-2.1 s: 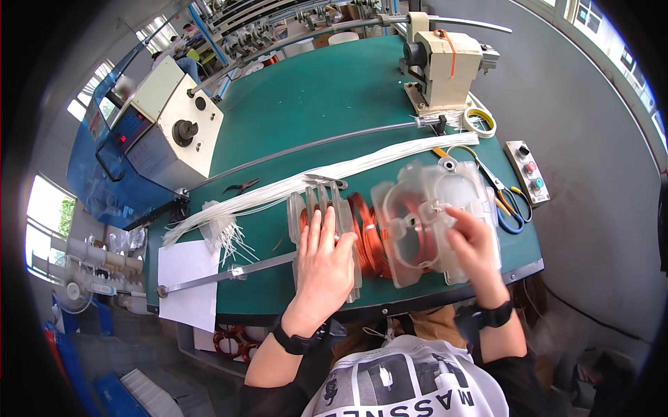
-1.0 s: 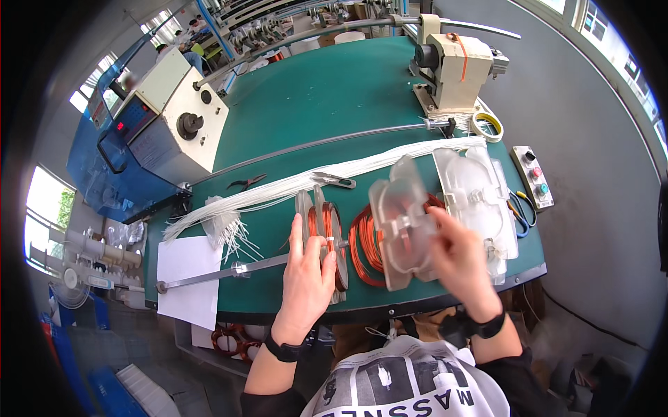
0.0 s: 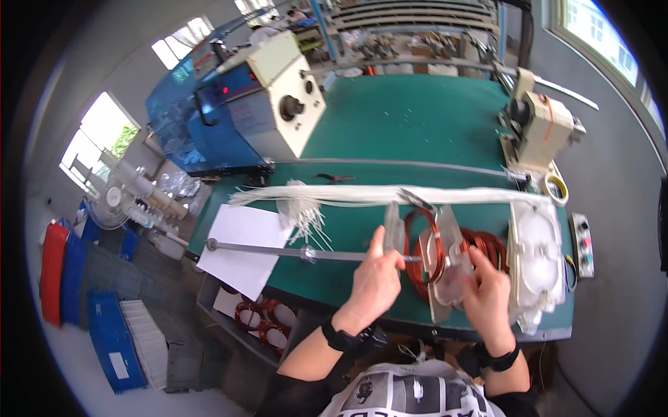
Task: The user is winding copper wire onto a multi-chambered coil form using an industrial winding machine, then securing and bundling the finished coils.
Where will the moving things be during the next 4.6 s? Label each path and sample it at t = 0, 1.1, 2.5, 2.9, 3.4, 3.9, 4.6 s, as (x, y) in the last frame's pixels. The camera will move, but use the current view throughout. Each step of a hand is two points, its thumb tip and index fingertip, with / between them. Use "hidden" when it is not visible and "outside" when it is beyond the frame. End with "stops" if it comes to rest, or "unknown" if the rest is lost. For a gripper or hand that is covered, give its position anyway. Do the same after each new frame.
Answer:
metal shaft: (308, 253) (308, 253) (308, 253) (308, 253) (308, 264) (336, 257) (329, 269)
bundle of copper wire coils: (475, 255) (453, 212) (440, 207) stops
stack of clear plastic form plates: (535, 263) (535, 263) (461, 287) (470, 278) (466, 281) (447, 278) (445, 279)
clear plastic form plate: (449, 262) (553, 266) hidden hidden hidden hidden hidden
clear plastic end plate: (394, 242) (389, 258) (389, 258) (389, 258) (387, 275) (394, 275) (397, 278)
cylindrical metal nut: (521, 224) (521, 224) (521, 224) (521, 224) (521, 224) (521, 224) (503, 287)
left hand: (388, 267)/(397, 266) (461, 242)/(452, 221) (411, 302)/(421, 285) (456, 349)/(465, 297) (302, 241)/(300, 257) (384, 251)/(375, 269) (349, 282)/(325, 272)
right hand: (471, 279)/(473, 250) (567, 357)/(589, 313) (477, 362)/(501, 305) (470, 338)/(509, 279) (507, 306)/(502, 279) (502, 291)/(496, 279) (504, 306)/(507, 283)

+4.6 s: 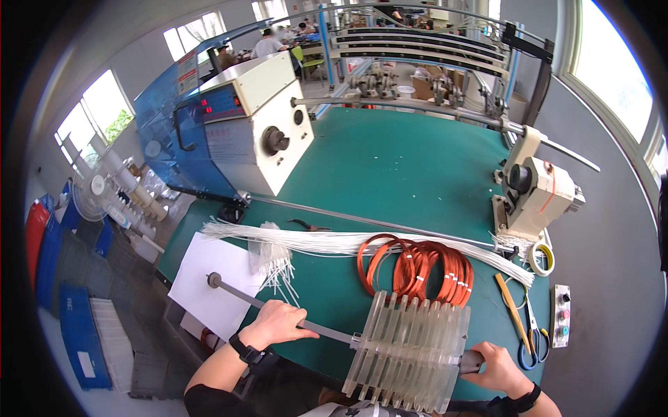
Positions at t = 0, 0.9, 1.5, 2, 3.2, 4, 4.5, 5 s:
metal shaft: (297, 322) (378, 158) (387, 149) stops
bundle of copper wire coils: (415, 271) (415, 271) (415, 271) (424, 277) (417, 284) (409, 295) stops
stack of clear plastic form plates: (412, 353) (476, 181) (476, 168) stops
clear plastic end plate: (364, 342) (439, 173) (440, 158) stops
cylindrical metal nut: (471, 362) (508, 254) (516, 179) stops
thin roll of white tape: (516, 293) (516, 293) (516, 293) (516, 293) (516, 293) (506, 293) (428, 290) hidden
strip of white tape: hidden hidden hidden hidden hidden hidden (434, 227) (431, 208)
left hand: (316, 337)/(294, 324) (376, 162)/(373, 156) (414, 229)/(413, 215) (451, 268)/(447, 242) (451, 272)/(441, 246) (475, 305)/(482, 291) (440, 189)/(437, 188) (432, 148)/(432, 146)
right hand: (469, 376)/(476, 355) (523, 208)/(520, 184) (498, 255)/(506, 239) (526, 303)/(531, 304) (516, 304)/(520, 301) (513, 289)/(515, 286) (430, 308)/(430, 301) (420, 274)/(415, 272)

